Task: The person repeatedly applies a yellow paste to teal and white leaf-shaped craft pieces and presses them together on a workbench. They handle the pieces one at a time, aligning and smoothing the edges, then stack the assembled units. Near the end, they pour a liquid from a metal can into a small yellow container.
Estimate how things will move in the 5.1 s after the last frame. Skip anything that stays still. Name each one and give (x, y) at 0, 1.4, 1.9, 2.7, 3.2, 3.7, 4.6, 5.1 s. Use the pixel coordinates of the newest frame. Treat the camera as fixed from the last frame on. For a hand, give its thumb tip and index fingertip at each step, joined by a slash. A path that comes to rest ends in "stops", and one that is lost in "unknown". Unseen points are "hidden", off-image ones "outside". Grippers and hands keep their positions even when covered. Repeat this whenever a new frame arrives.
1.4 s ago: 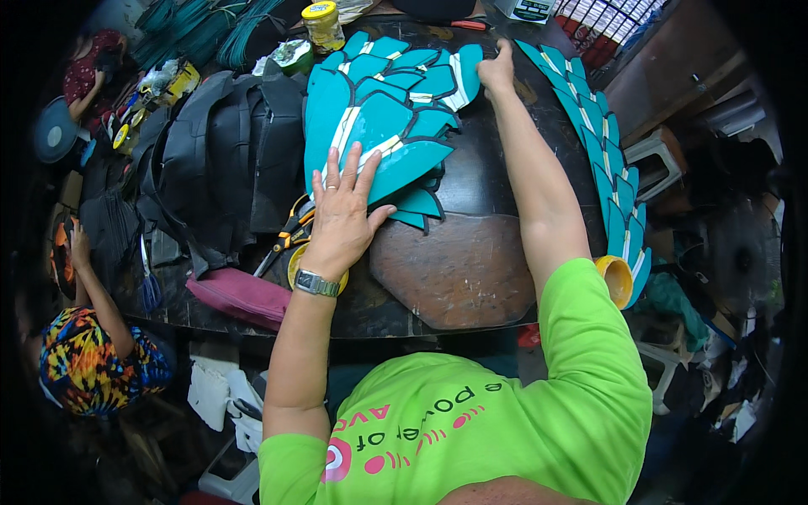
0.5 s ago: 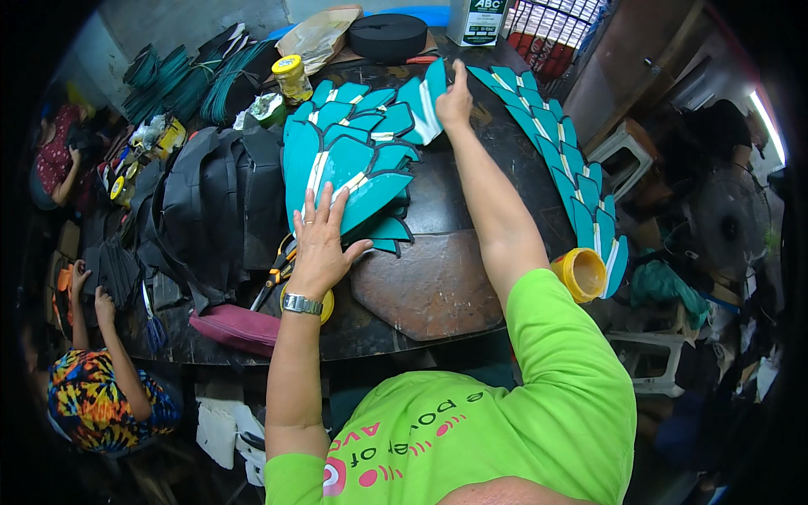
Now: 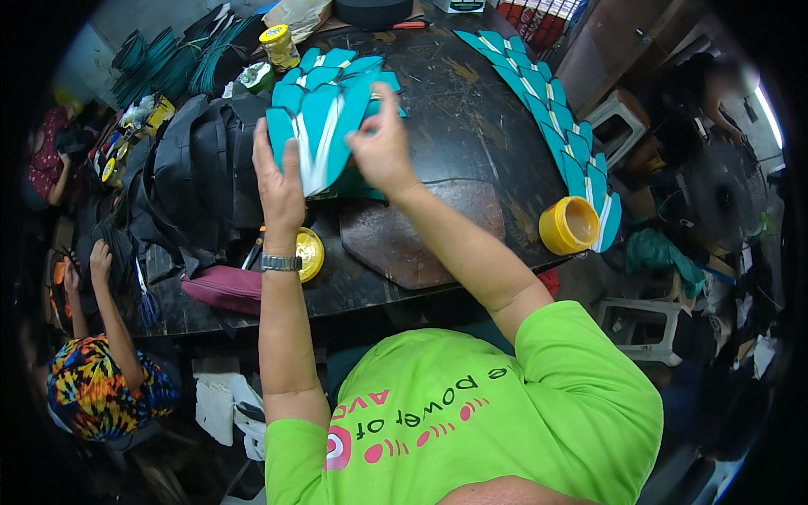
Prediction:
small bunch of teal leaf-shaped pieces: (321, 134) (308, 147) (308, 147) (308, 147) (308, 147) hidden hidden hidden
large bunch of teal leaf-shaped pieces: (326, 74) (326, 74) (326, 74) (330, 76) (361, 49) (344, 75) (341, 102) (339, 149)
single teal and white leaf-shaped piece: (327, 59) (327, 59) (327, 59) (327, 59) (327, 59) (327, 59) (327, 59) (412, 64)
left hand: (290, 144)/(262, 121) (455, 190)/(455, 168) (371, 168)/(338, 123) (380, 174)/(344, 127) (379, 167)/(344, 127) (294, 131)/(284, 121) (275, 163)/(257, 153) (353, 208)/(327, 149)
right hand: (353, 139)/(374, 87) (547, 225)/(565, 153) (392, 101)/(408, 75) (368, 84)/(380, 44) (399, 47)/(408, 10) (412, 47)/(420, 6) (360, 51)/(358, 6) (401, 93)/(383, 62)

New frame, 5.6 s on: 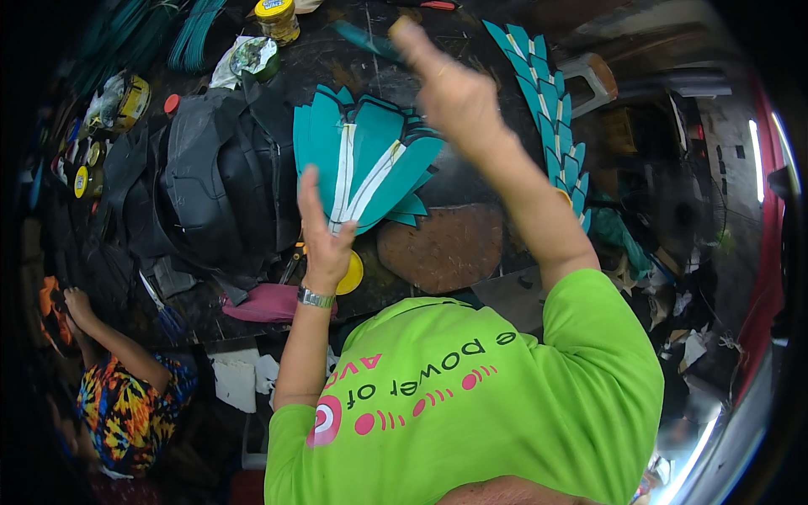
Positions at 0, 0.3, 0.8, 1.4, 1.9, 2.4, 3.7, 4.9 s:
single teal and white leaf-shaped piece: (374, 43) (348, 158) (329, 168) stops
ABC rubber cement metal can: hidden hidden outside outside outside outside (507, 5) (558, 92)
left hand: (363, 222)/(314, 168) (351, 210)/(339, 181) (487, 175)/(487, 149) (472, 149)/(461, 122) (475, 152)/(465, 125) (472, 151)/(464, 125) (470, 151)/(463, 128) (515, 92)/(514, 57)
right hand: (419, 89)/(395, 45) (384, 187)/(410, 126) (499, 52)/(515, 24) outside outside outside outside (544, 136)/(581, 74)

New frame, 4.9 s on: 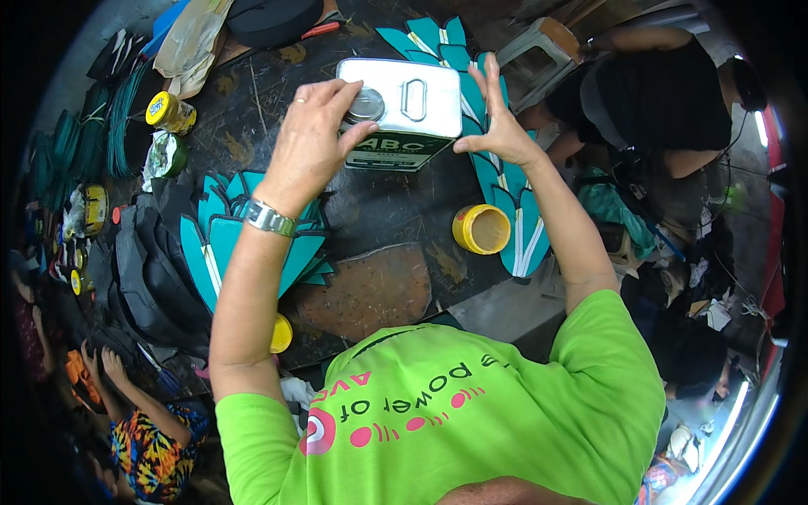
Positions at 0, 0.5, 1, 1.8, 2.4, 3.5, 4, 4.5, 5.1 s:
ABC rubber cement metal can: (399, 111) (378, 103) (509, 168) (563, 249) (557, 246) (593, 258) (579, 248) (554, 270) (543, 261)
round metal can cap: (365, 105) (340, 101) (442, 147) (409, 221) (416, 225) (417, 228) (416, 227) (476, 222) (497, 220)
left hand: (369, 123)/(356, 80) (346, 116)/(339, 83) (437, 171)/(436, 127) (414, 233)/(404, 206) (421, 239)/(413, 213) (421, 241)/(415, 217) (419, 240)/(413, 218) (475, 229)/(481, 213) (495, 229)/(505, 215)
right hand: (442, 153)/(481, 55) (397, 157)/(431, 60) (535, 243)/(588, 123) (565, 276)/(546, 210) (548, 272)/(503, 205) (601, 286)/(560, 210) (582, 273)/(551, 201) (552, 303)/(581, 241) (543, 310)/(574, 252)

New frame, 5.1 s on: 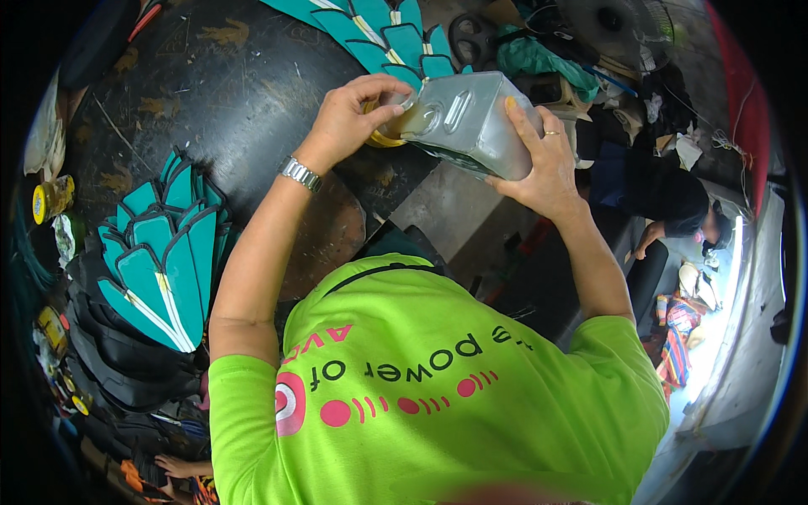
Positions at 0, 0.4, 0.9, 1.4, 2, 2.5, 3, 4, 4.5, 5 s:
ABC rubber cement metal can: (473, 124) (477, 127) (479, 130) (499, 147) (601, 91) (219, 35) (254, 49) (225, 51) (119, 115) hidden
round metal can cap: (398, 98) (409, 111) (398, 109) (388, 111) (401, 135) (285, 144) (165, 79) (198, 54) (102, 123) hidden
left hand: (400, 108)/(406, 89) (406, 122)/(413, 103) (388, 128)/(404, 111) (378, 124)/(387, 102) (399, 155)/(399, 140) (307, 169)/(265, 160) (175, 86)/(154, 71) (236, 88)/(188, 53) (172, 246)/(131, 230) (216, 380)/(201, 380)
right hand: (496, 179)/(506, 101) (493, 183)/(511, 107) (493, 187)/(535, 113) (507, 196)/(575, 134) (613, 129)/(646, 96) (244, 57)/outside (285, 104)/outside (268, 67)/outside unknown

